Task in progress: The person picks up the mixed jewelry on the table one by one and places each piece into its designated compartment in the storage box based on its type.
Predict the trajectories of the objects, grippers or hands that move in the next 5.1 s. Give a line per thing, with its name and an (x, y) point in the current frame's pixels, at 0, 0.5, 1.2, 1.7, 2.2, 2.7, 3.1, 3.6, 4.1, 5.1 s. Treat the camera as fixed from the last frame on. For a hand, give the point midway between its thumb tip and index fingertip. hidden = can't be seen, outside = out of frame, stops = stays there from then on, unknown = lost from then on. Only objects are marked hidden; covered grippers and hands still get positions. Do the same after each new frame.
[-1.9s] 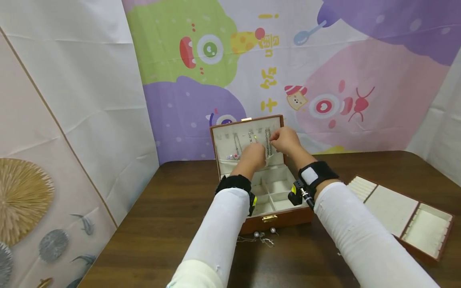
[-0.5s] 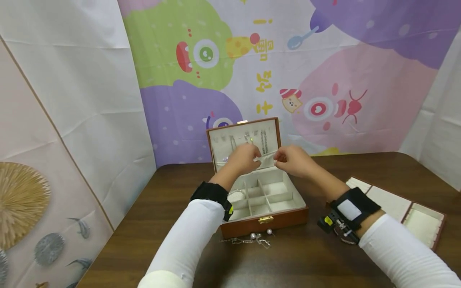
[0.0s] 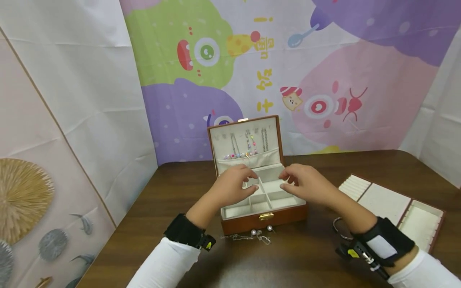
thin silver chain necklace: (251, 238) (251, 238) (251, 238) (263, 240) (259, 240) (258, 239) (263, 241) (262, 238) (259, 233) (275, 220)
gray pearl earring: (254, 232) (254, 232) (254, 232) (254, 232) (254, 232) (254, 232) (254, 232) (258, 236) (261, 248) (264, 249)
left hand: (254, 181) (246, 208) (244, 236) (239, 242) (233, 237) (231, 242) (238, 236) (247, 213) (249, 196) (258, 180)
right hand: (276, 182) (280, 206) (284, 214) (285, 221) (286, 224) (286, 226) (288, 221) (288, 219) (283, 213) (262, 193)

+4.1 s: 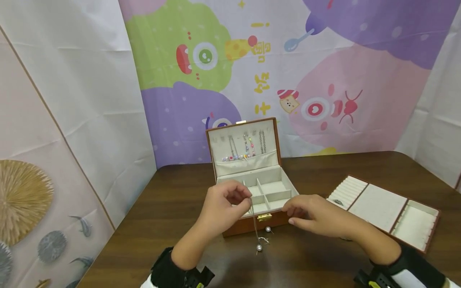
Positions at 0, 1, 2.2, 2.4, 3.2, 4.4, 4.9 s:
thin silver chain necklace: (256, 230) (271, 217) (292, 223) (291, 221) (296, 218) (274, 168) (275, 151)
left hand: (247, 196) (256, 179) (268, 190) (269, 190) (268, 188) (220, 181) (221, 191)
right hand: (281, 213) (260, 193) (270, 192) (272, 189) (271, 191) (259, 128) (263, 107)

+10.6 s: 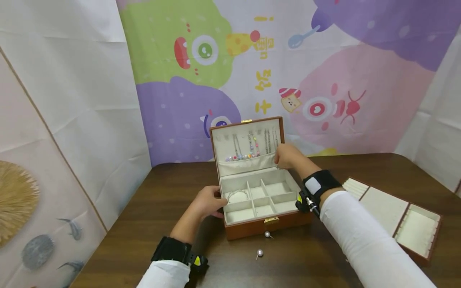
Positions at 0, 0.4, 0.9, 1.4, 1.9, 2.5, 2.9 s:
left hand: (226, 192) (225, 193) (225, 193) (229, 173) (258, 152) (262, 154) (263, 157)
right hand: (274, 162) (274, 166) (272, 164) (275, 157) (277, 133) (274, 114) (271, 108)

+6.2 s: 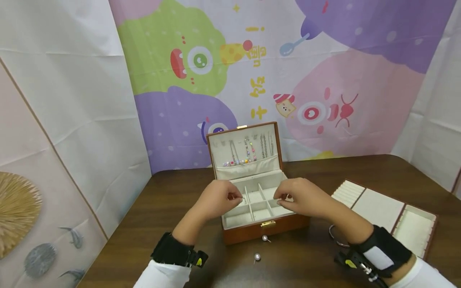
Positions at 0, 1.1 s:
left hand: (239, 197) (253, 243)
right hand: (273, 198) (308, 194)

